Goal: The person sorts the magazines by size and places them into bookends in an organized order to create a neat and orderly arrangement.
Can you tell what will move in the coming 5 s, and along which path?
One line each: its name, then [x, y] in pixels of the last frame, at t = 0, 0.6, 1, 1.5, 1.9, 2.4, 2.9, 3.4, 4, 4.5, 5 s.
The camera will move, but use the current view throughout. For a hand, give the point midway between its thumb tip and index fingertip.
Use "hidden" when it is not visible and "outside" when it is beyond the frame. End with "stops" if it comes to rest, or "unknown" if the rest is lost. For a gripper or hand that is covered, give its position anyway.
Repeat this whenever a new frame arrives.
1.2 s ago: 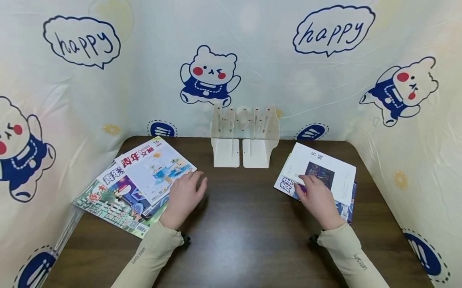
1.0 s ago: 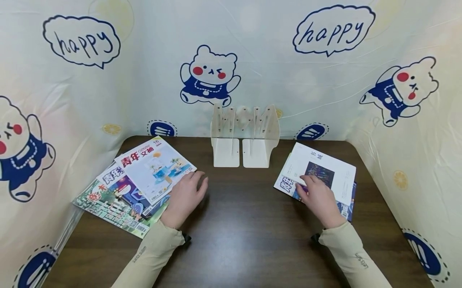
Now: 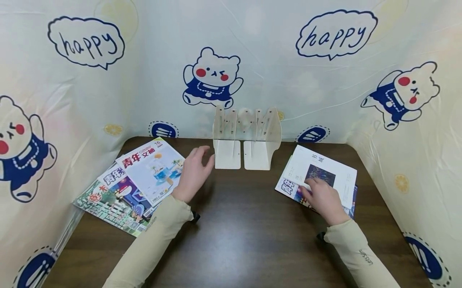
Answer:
white magazine with dark square picture: [321, 176] [321, 176] [321, 176] [321, 175] [321, 175] [321, 174] [323, 173] [323, 172] [321, 167] [326, 158] [332, 157]
left hand: [205, 151] [208, 136] stops
right hand: [296, 187] [303, 186] [303, 188] [303, 188] [303, 189] [305, 190] [309, 186] [311, 183] [317, 180] [330, 175] [335, 171]

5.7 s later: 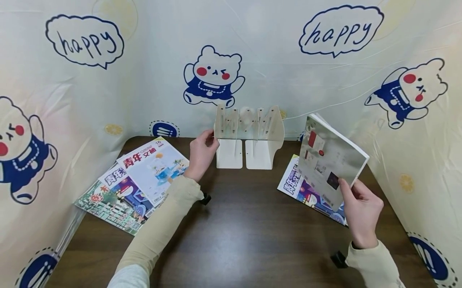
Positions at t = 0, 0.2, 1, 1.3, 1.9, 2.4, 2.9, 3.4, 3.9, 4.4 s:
white magazine with dark square picture: [330, 161] [329, 161] [308, 158] [301, 154] [289, 146] [283, 139] [277, 136] [271, 134] [269, 134] [267, 133]
right hand: [336, 177] [333, 178] [315, 172] [307, 168] [295, 155] [288, 146] [279, 142] [270, 144] [265, 147] [261, 148]

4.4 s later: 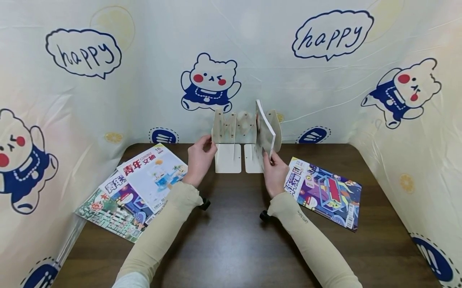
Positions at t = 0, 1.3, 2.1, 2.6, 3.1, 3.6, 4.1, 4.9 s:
right hand: [259, 152] [252, 151] [266, 160] [282, 172] [294, 192] [299, 202] [301, 203] [301, 208]

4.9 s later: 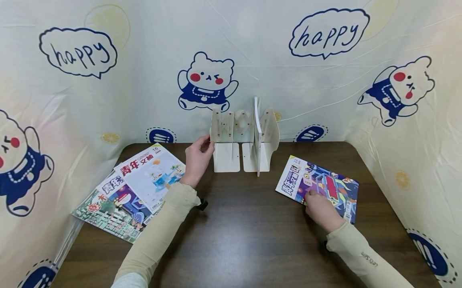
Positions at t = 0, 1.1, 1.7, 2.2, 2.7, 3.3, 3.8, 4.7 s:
purple illustrated magazine with yellow back cover: [320, 188] [320, 187] [320, 186] [321, 186] [318, 184] [306, 177] [310, 173] [316, 175]
right hand: [299, 206] [301, 200] [301, 199] [304, 200] [307, 197] [313, 197] [319, 193] [323, 191]

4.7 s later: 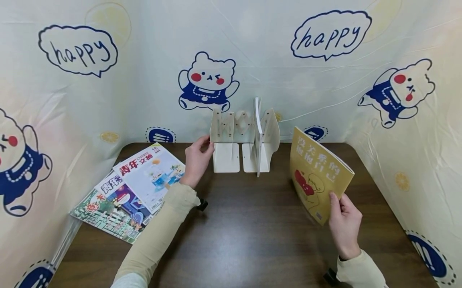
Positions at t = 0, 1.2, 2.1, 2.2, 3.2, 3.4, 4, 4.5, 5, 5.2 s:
purple illustrated magazine with yellow back cover: [318, 176] [297, 173] [270, 169] [267, 169] [252, 149] [248, 146] [243, 138] stops
right hand: [324, 193] [308, 198] [278, 190] [275, 189] [255, 165] [250, 161] [241, 151] [239, 147] [235, 148] [234, 148]

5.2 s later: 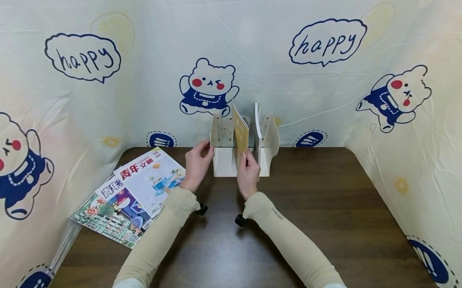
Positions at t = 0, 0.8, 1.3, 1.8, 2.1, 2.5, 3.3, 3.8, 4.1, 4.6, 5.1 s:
left hand: [206, 144] [206, 143] [206, 143] [206, 144] [205, 145] [206, 149] [206, 164] [210, 173] [212, 178] [214, 183] [213, 186]
right hand: [234, 151] [231, 154] [230, 159] [231, 164] [235, 167] [243, 169] [257, 176] [264, 179] [267, 182] [270, 178] [274, 162]

